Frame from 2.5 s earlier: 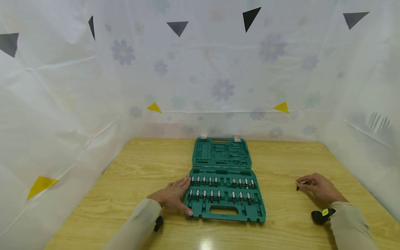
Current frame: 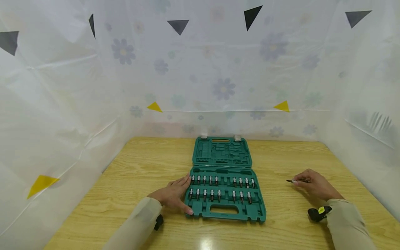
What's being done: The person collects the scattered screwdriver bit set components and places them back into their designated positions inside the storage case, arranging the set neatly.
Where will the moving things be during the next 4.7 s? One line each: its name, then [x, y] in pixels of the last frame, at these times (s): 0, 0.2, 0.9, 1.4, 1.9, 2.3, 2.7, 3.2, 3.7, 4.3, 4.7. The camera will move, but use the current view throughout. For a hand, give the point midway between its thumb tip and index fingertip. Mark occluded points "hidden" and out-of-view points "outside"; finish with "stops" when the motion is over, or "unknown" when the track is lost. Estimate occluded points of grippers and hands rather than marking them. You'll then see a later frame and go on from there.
silver socket with black bit: [292, 181] [289, 179] [271, 174] [261, 171] [253, 170] [249, 169] [243, 171] [238, 173] [233, 175] [227, 175] [224, 177]
right hand: [296, 182] [293, 180] [274, 174] [264, 172] [256, 170] [251, 170] [245, 171] [240, 173] [234, 175] [229, 177] [225, 177]

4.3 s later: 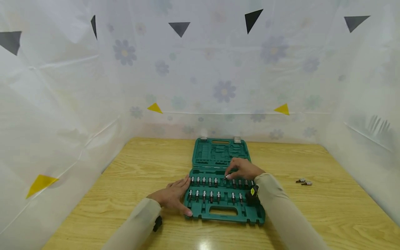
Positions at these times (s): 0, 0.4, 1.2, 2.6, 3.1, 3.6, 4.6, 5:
right hand: [228, 178] [225, 179] [223, 182] [220, 173] [220, 172] [222, 176] stops

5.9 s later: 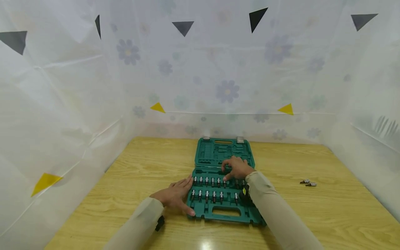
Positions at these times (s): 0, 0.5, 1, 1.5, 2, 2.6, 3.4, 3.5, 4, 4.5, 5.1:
right hand: [225, 176] [225, 176] [232, 173] [250, 171] [266, 171] [279, 172] [298, 174] [300, 174] [309, 178] [315, 181] [315, 185]

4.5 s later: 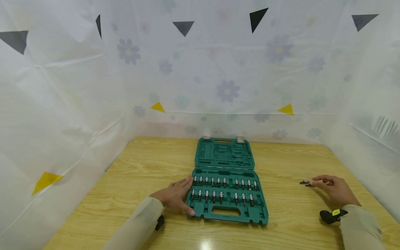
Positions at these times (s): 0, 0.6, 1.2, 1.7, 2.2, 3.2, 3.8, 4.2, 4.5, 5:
silver socket with black bit: [311, 185] [310, 184] [311, 185] [312, 186] [311, 186] [308, 181] [295, 177] [281, 175] [271, 174] [255, 176]
right hand: [314, 181] [314, 185] [315, 186] [315, 186] [315, 186] [312, 181] [299, 177] [285, 175] [275, 173] [258, 175]

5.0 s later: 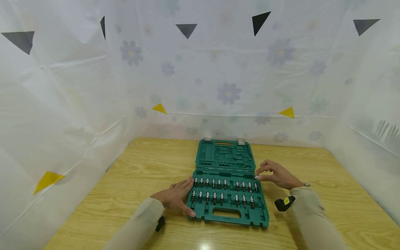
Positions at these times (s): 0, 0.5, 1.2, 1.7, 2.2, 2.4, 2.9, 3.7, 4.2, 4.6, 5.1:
silver socket with black bit: [256, 178] [244, 181] [237, 186] [234, 189] [232, 191] [231, 192] [229, 196] [229, 197] stops
right hand: [259, 177] [247, 181] [239, 186] [236, 188] [234, 191] [233, 192] [231, 195] [230, 197] [230, 197] [229, 196] [228, 194]

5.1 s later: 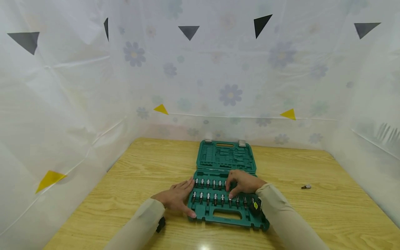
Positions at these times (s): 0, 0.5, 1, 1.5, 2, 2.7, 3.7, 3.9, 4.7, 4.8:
right hand: [229, 195] [229, 193] [228, 192] [229, 192] [229, 193] [229, 193] [232, 189] [236, 185] [266, 176] [270, 176]

